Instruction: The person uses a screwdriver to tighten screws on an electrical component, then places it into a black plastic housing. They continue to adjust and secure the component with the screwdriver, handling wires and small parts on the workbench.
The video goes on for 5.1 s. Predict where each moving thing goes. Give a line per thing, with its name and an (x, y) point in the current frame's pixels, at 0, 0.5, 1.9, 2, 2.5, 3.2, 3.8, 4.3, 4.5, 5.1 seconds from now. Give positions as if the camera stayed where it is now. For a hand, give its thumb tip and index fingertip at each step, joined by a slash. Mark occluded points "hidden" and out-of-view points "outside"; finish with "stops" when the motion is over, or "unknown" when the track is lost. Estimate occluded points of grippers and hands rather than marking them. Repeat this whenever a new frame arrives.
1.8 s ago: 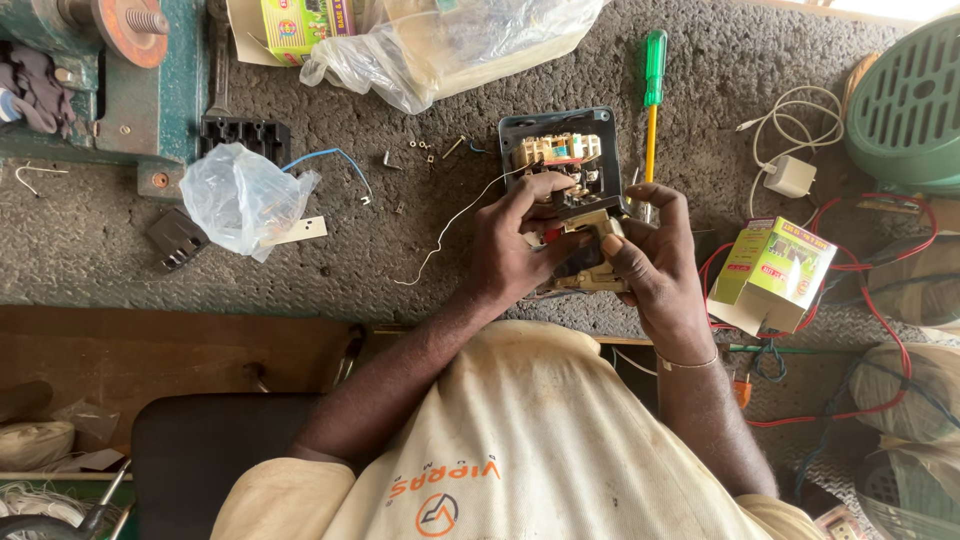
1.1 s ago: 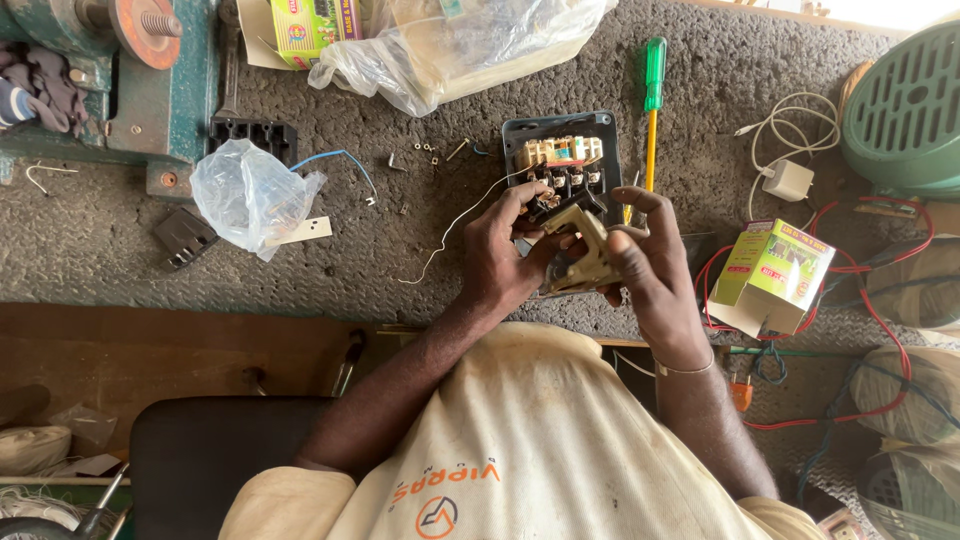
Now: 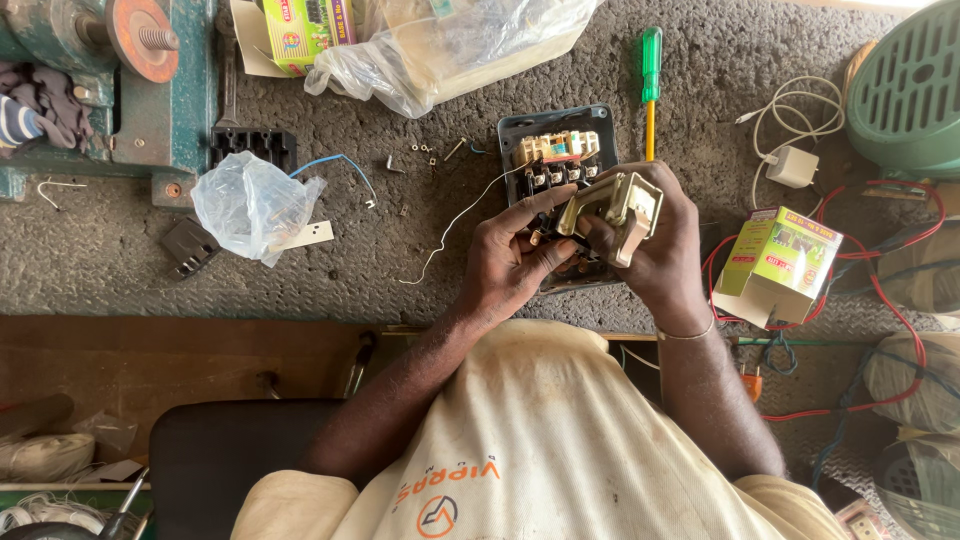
metal contactor component with red label: (609, 214) (602, 253) (572, 233) stops
left hand: (572, 246)/(572, 191) (564, 245)/(576, 209) (546, 223)/(550, 197) (558, 227)/(554, 200) (567, 215)/(560, 199) (539, 209)/(532, 187) (425, 190)/(423, 173) (363, 206)/(360, 188) (388, 209)/(386, 195) (419, 227)/(413, 224)
right hand: (577, 222)/(606, 179) (655, 225)/(637, 211) (586, 224)/(592, 212) (587, 221)/(592, 211) (584, 234)/(592, 213) (677, 201)/(678, 187) (668, 201)/(674, 200) (632, 244)/(638, 226) (626, 254)/(634, 218) (639, 234)/(646, 210)

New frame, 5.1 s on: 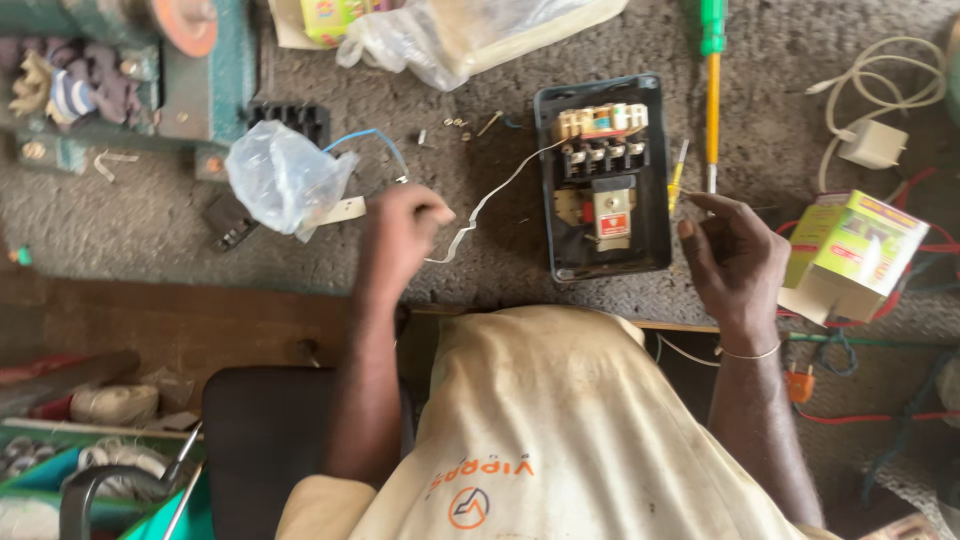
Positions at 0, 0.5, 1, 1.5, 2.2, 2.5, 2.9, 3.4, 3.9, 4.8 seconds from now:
small metal screw: hidden (621, 225) (627, 220) (614, 210) (608, 208) (612, 206) (616, 204) hidden hidden hidden
left hand: (448, 208)/(442, 204) (607, 223)/(614, 209) (601, 228)/(602, 181) (568, 214)/(562, 165) (555, 206)/(555, 167) (551, 203)/(551, 167) (547, 199)/(548, 166) (542, 197)/(543, 166) (529, 196)/(530, 164) (532, 204)/(537, 176)
right hand: (683, 222)/(694, 196) (623, 231)/(634, 217) (632, 223)/(637, 218) (624, 213)/(623, 200) (612, 217)/(613, 202) (618, 211)/(618, 198) (612, 209)/(629, 207) (612, 207)/(633, 205) (615, 202)/(627, 202) (625, 223)/(624, 213)

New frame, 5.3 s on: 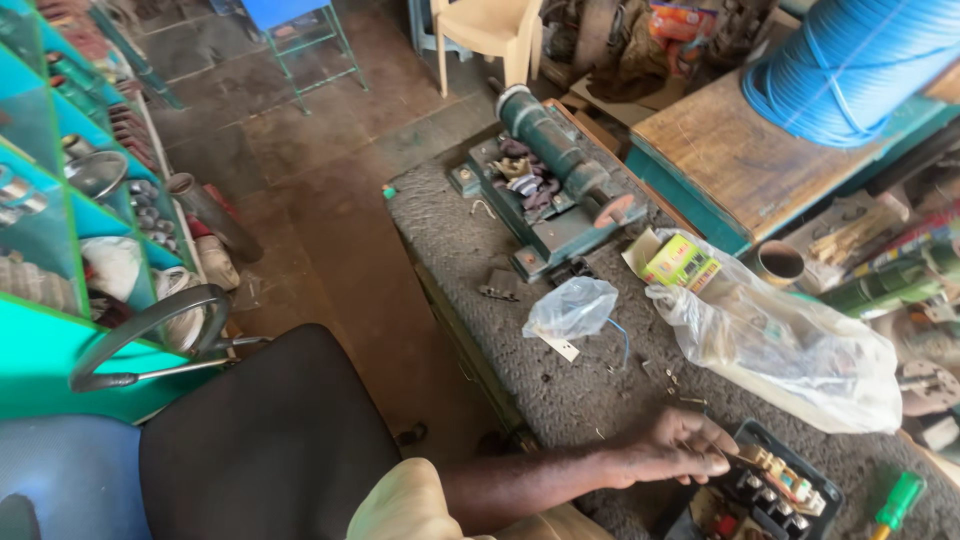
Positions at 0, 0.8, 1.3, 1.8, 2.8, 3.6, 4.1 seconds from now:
green-handled screwdriver with yellow shaft: (891, 513) (891, 513) (904, 526) outside outside outside outside
left hand: (723, 468)/(728, 457) (705, 456)/(716, 446) (763, 476)/(785, 456) outside outside outside outside
right hand: (707, 474)/(721, 485) (741, 507)/(758, 531) (932, 481)/outside outside outside outside outside

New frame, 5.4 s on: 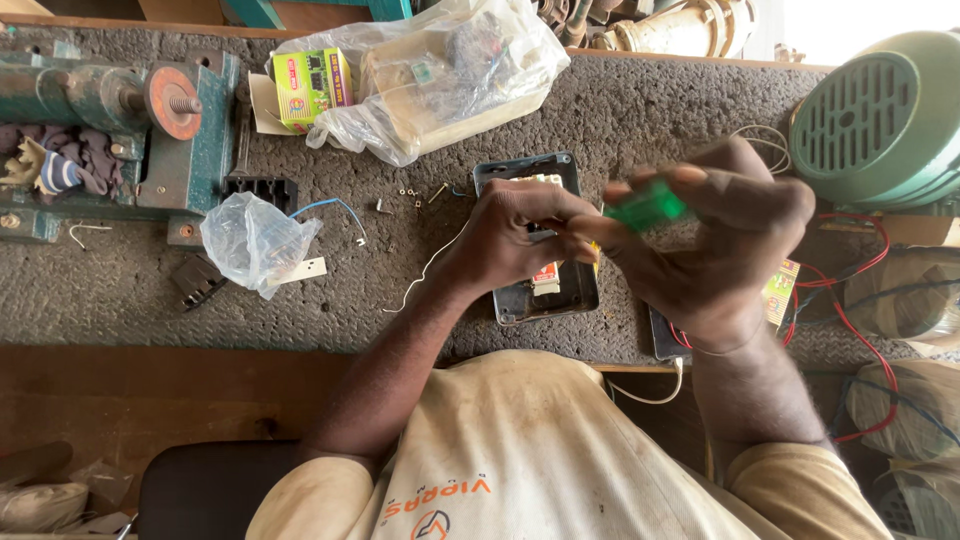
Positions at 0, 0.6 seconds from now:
left hand: (596, 254)/(595, 234) (583, 247)/(575, 238)
right hand: (594, 218)/(698, 160) (637, 194)/(600, 218)

